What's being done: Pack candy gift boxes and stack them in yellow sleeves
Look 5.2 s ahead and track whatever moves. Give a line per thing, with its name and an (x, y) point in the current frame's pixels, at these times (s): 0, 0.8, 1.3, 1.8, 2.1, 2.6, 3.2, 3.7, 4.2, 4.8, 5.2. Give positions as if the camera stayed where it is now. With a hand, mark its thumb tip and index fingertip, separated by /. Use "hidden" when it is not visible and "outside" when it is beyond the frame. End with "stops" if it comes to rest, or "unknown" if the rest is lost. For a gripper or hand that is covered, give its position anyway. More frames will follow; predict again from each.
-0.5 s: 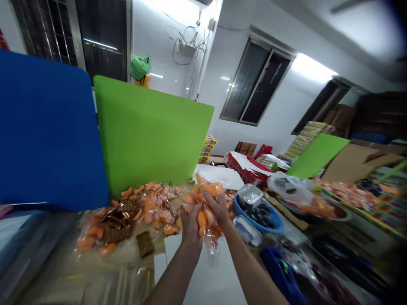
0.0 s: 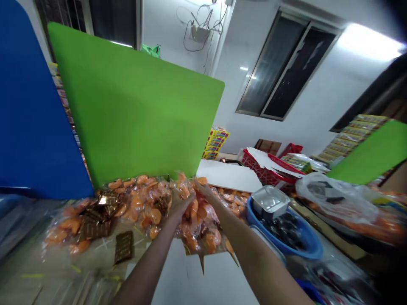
yellow candy box with white interior: (194, 278) (194, 278) (194, 278) (194, 278) outside outside outside outside outside outside outside

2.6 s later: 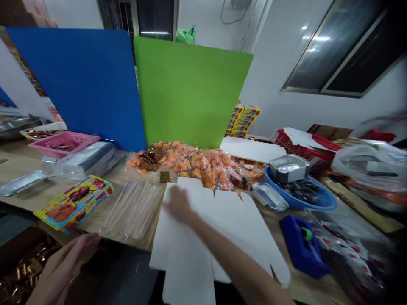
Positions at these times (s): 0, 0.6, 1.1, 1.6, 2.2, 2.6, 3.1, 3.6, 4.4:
yellow candy box with white interior: (211, 232) (213, 229) (217, 234) (207, 229) (224, 236) (228, 239) (229, 237) (225, 236) (223, 236)
left hand: (89, 236)/(95, 235) (140, 220)/(141, 230) (156, 214)/(154, 227) (166, 212)/(164, 216) (168, 205)/(165, 214) (171, 200)/(178, 213) (174, 208)/(175, 220) (176, 203)/(175, 208) (175, 206)/(174, 210)

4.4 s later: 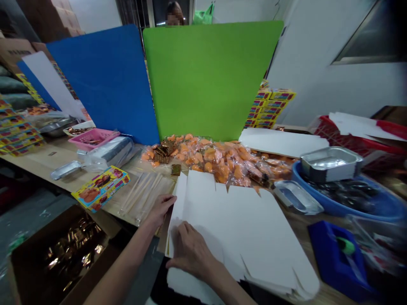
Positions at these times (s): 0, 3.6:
yellow candy box with white interior: (232, 233) (242, 245)
left hand: (181, 198)/(180, 202) (206, 190)/(211, 205)

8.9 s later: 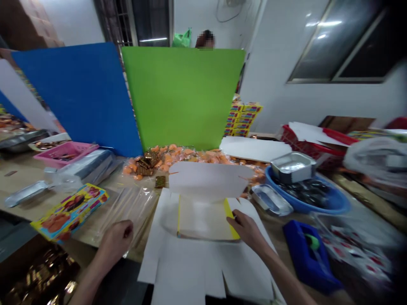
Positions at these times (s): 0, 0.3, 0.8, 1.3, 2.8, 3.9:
yellow candy box with white interior: (205, 213) (199, 216) (195, 206) (199, 206) (202, 200) (202, 200)
clear packet of wooden sticks: (135, 222) (204, 217) (205, 217) (196, 207) stops
small foil tray: (272, 200) (272, 200) (272, 200) (269, 192) (272, 225) (312, 259)
round black wrapped candy: hidden hidden hidden hidden (269, 222) (303, 256)
left hand: (130, 230)/(133, 236) (179, 215)/(187, 221) (209, 217)/(210, 215) (236, 237)/(235, 222) (262, 212)/(267, 219) (295, 239)/(300, 242)
right hand: (228, 218)/(234, 223) (229, 217)/(230, 224) (265, 206)/(261, 206) (267, 198)/(263, 198) (291, 205)/(282, 200) (363, 231)/(354, 235)

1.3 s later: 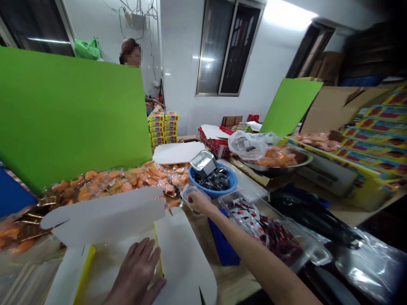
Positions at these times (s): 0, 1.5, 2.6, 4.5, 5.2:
yellow candy box with white interior: (120, 257) (124, 245) (124, 245) (124, 245) (120, 268)
small foil tray: (193, 197) (195, 234) (221, 256) (110, 273) (106, 286)
round black wrapped candy: hidden (194, 231) (216, 255) (113, 268) hidden
red and white sachet: hidden hidden (241, 209) (112, 286) hidden
brown-gold candy packet: hidden hidden hidden (40, 238) (103, 287)
left hand: (158, 280)/(161, 255) (186, 224)/(192, 229) (210, 241)/(214, 240) (51, 244)/(43, 246) (75, 276)/(78, 279)
right hand: (192, 204)/(190, 204) (200, 210)/(195, 206) (242, 207)/(240, 212) (133, 259)/(130, 261) (135, 261)/(135, 246)

